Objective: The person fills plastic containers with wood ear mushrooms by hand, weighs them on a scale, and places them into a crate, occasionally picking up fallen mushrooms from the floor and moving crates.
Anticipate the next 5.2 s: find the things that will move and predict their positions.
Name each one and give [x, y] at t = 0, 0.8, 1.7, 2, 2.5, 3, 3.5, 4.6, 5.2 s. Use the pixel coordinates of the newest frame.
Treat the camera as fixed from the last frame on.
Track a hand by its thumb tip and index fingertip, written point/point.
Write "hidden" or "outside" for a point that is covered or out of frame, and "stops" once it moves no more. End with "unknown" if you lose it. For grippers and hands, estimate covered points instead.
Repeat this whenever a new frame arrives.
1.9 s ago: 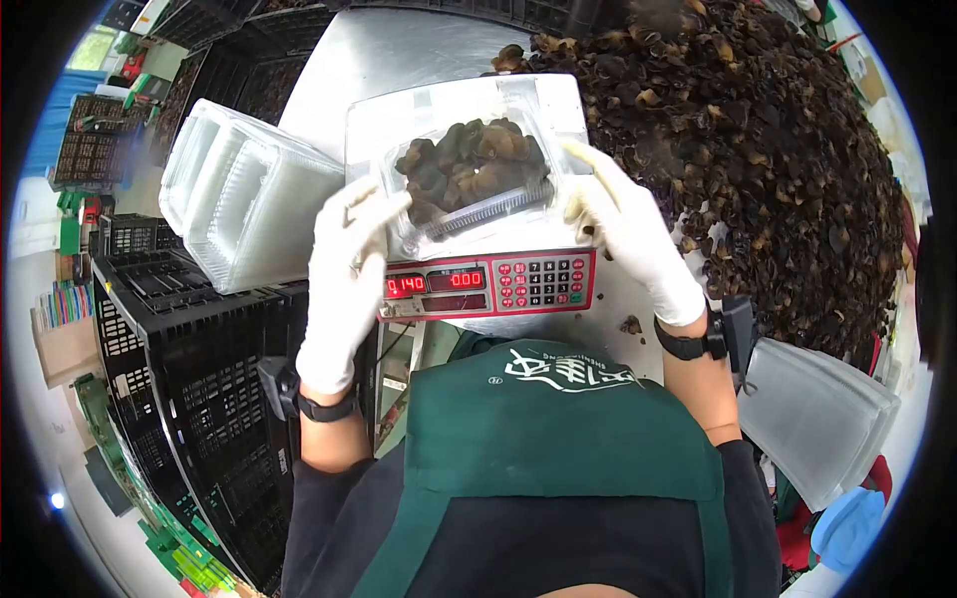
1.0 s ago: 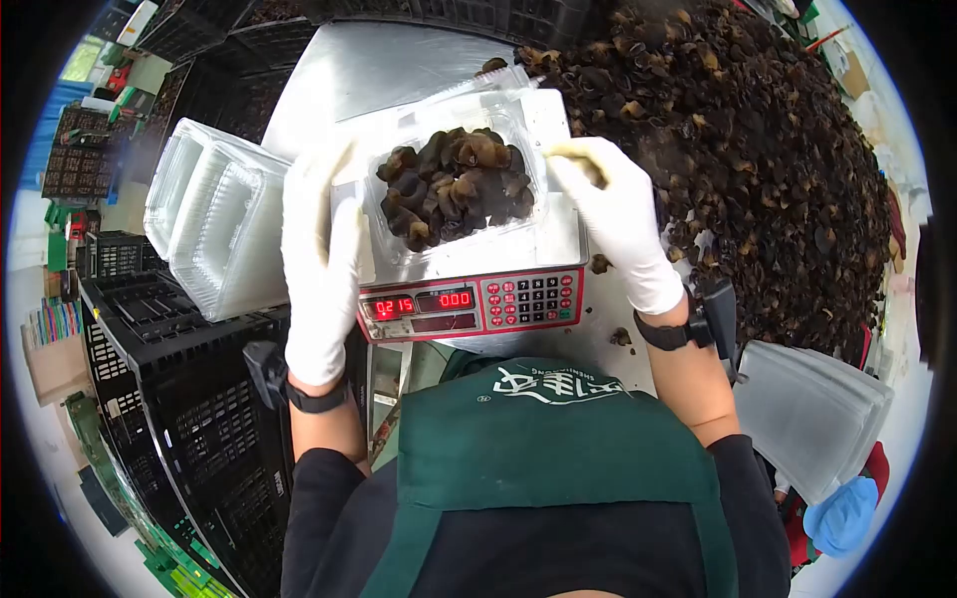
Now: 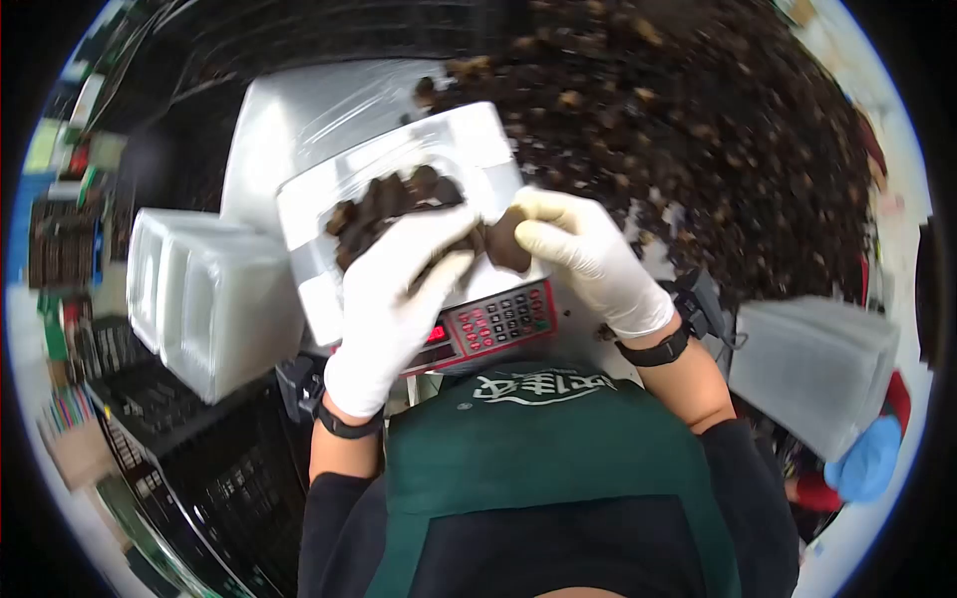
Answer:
clear plastic clamshell container: [396, 217] [396, 217] [396, 217] [396, 217] [396, 217] [396, 217] [408, 210] [403, 233] [421, 223]
small dark wood ear mushroom: hidden hidden hidden [646, 229] [421, 174] [423, 166] [423, 166] hidden hidden
small black wood ear mushroom: hidden hidden hidden hidden hidden [504, 157] [572, 201] hidden hidden
left hand: [457, 263]/[452, 216] [666, 476]/[689, 465] [653, 522]/[677, 513] [617, 463]/[645, 435] [336, 348]/[360, 319] [263, 222]/[272, 197] [274, 147]/[265, 142] [296, 309]/[299, 258] [380, 327]/[348, 282]
right hand: [515, 234]/[495, 239] [698, 366]/[714, 346] [674, 243]/[670, 229] [642, 237]/[646, 226] [419, 187]/[398, 168] [523, 149]/[486, 124] [556, 163]/[535, 182] [526, 160]/[499, 155] [502, 227]/[490, 212]

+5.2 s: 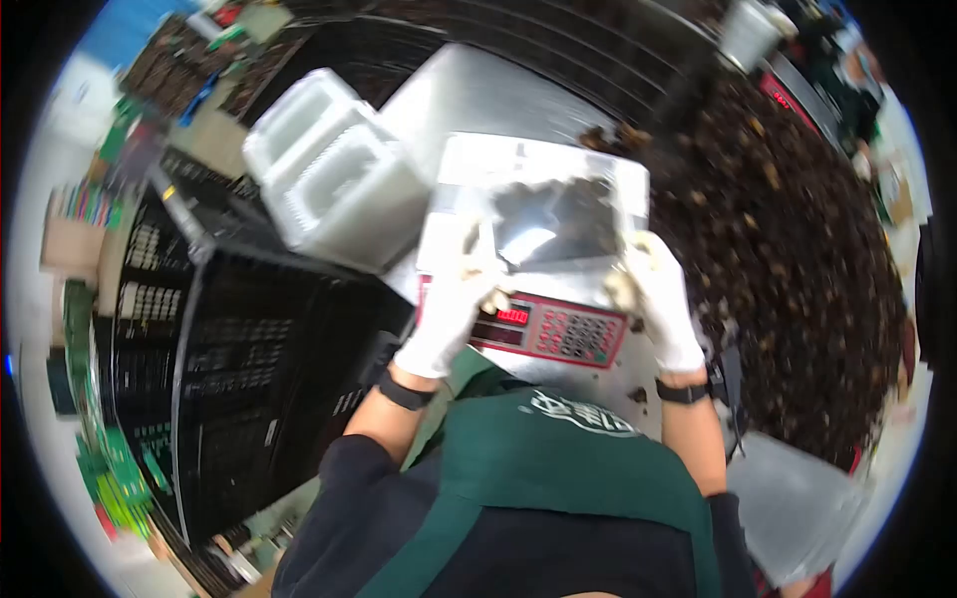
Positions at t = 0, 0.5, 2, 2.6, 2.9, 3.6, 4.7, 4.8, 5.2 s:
clear plastic clamshell container: [553, 227] [457, 301] hidden hidden hidden hidden hidden hidden hidden
clear plastic clamshell container: hidden hidden [334, 161] [487, 183] [545, 241] stops
handful of wood ear mushrooms: hidden hidden hidden hidden hidden [724, 227] [545, 249] stops
left hand: [498, 276]/[484, 232] [298, 403]/[273, 276] [358, 185]/[354, 179] [534, 252]/[559, 235] [542, 296]/[500, 251] outside [520, 255]/[522, 203] [519, 259]/[526, 207] [517, 260]/[529, 215]
right hand: [629, 254]/[621, 242] [556, 309]/[548, 239] [687, 350]/[673, 332] [657, 210]/[658, 159] [658, 204]/[659, 169] [738, 205]/[731, 200] [591, 171]/[591, 145] [623, 129]/[626, 112] [654, 147]/[646, 150]

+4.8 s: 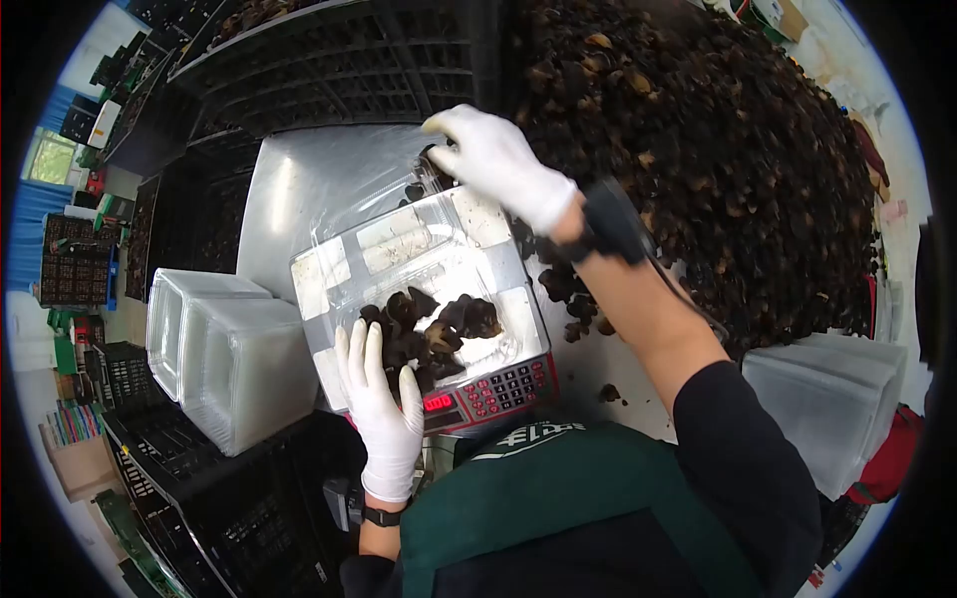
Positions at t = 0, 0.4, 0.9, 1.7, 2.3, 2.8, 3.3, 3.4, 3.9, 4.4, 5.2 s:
light brown wood ear mushroom: hidden [483, 147] [673, 397] hidden hidden hidden hidden hidden hidden hidden hidden
round brown wood ear mushroom: hidden hidden hidden hidden hidden hidden hidden [568, 237] [581, 240] [650, 279] hidden
left hand: [398, 373]/[372, 326] [398, 373]/[382, 328] [411, 369]/[402, 328] [414, 369]/[405, 329] stops
right hand: [435, 159]/[432, 133] [489, 143]/[484, 149] [675, 398]/[669, 393] [569, 260]/[567, 209] [611, 244]/[610, 218] [567, 248]/[570, 244] [604, 249]/[592, 238] [570, 249]/[561, 227] [590, 255]/[582, 237] [673, 280]/[638, 281] [616, 306]/[620, 287]

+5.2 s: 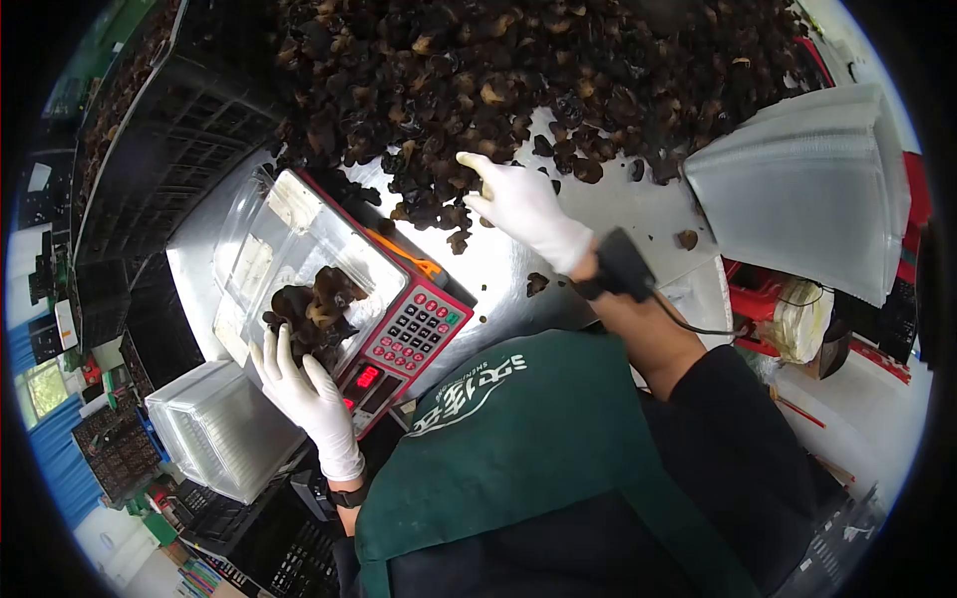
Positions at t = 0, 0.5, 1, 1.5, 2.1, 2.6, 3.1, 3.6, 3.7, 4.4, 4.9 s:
small brown mushroom scrap: hidden [561, 185] [696, 272] hidden hidden hidden hidden hidden hidden hidden hidden
handful of wood ear mushrooms: hidden hidden hidden hidden hidden [436, 124] [422, 131] [313, 315] [314, 301] stops
left hand: [304, 358]/[281, 327] [304, 357]/[281, 326] [305, 359]/[283, 327] [305, 359]/[284, 328] [303, 361]/[270, 333] [307, 375]/[265, 350] [293, 389]/[253, 374] [318, 374]/[264, 357] [319, 372]/[266, 355] [313, 365]/[259, 343] [263, 427]/[221, 424]
right hand: [478, 195]/[473, 175] [559, 198]/[547, 191] [687, 276]/[687, 267] [531, 156]/[536, 150] [462, 117]/[462, 116] [425, 135]/[411, 118] [366, 149]/[355, 151] [325, 347]/[254, 338] [307, 341]/[241, 329] [422, 178]/[401, 157] [411, 113]/[404, 102]

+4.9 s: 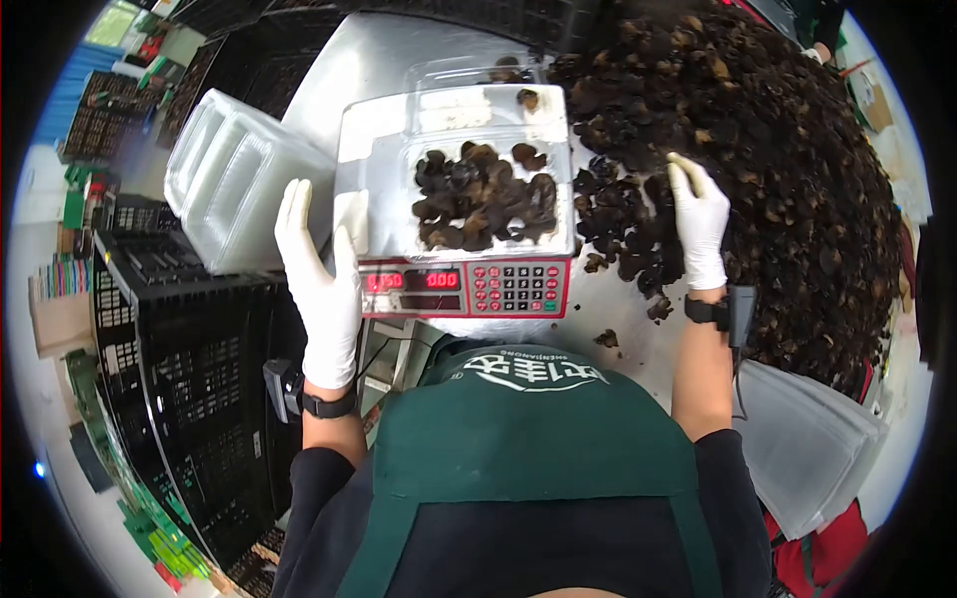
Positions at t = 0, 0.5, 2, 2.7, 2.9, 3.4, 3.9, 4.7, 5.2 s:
clear plastic clamshell container: [483, 191] [483, 191] [483, 191] [479, 186] [480, 180] [485, 181] [391, 302] [168, 411] [168, 411]
left hand: [338, 230]/[306, 184] [328, 240]/[294, 194] [391, 117]/[372, 73] [361, 176]/[377, 148] [392, 226]/[391, 181] [414, 246]/[391, 189] [242, 442]/[207, 298] [147, 448]/[150, 442] [172, 325]/[145, 287]
right hand: [674, 167]/[675, 155] [685, 154]/[673, 152] [647, 241]/[638, 228] [602, 237]/[589, 205] [572, 225]/[572, 186] [562, 226]/[563, 182] [493, 323]/[495, 196] [510, 250]/[502, 200] [554, 282]/[527, 249]

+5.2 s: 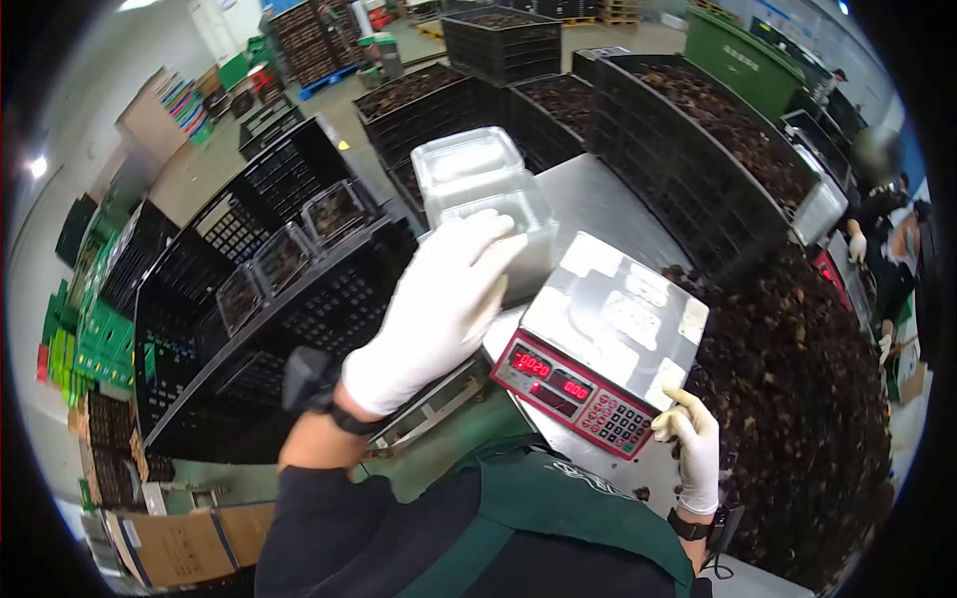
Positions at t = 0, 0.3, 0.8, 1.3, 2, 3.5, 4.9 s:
clear plastic clamshell container: [493, 217] [491, 218] [496, 208] [629, 299] [629, 337] stops
handful of wood ear mushrooms: hidden hidden hidden hidden hidden [741, 382] [641, 338]
left hand: [483, 271]/[513, 234] [515, 248]/[512, 228] [513, 233]/[506, 225] [630, 349]/[647, 339] [587, 352]/[612, 330] [590, 346]/[610, 321] [595, 346]/[607, 299]
right hand: [675, 416]/[666, 392] [693, 440]/[689, 419] [664, 444]/[660, 429] [664, 446]/[662, 432] [719, 432]/[755, 410] [739, 378]/[746, 368] [696, 398]/[714, 366]

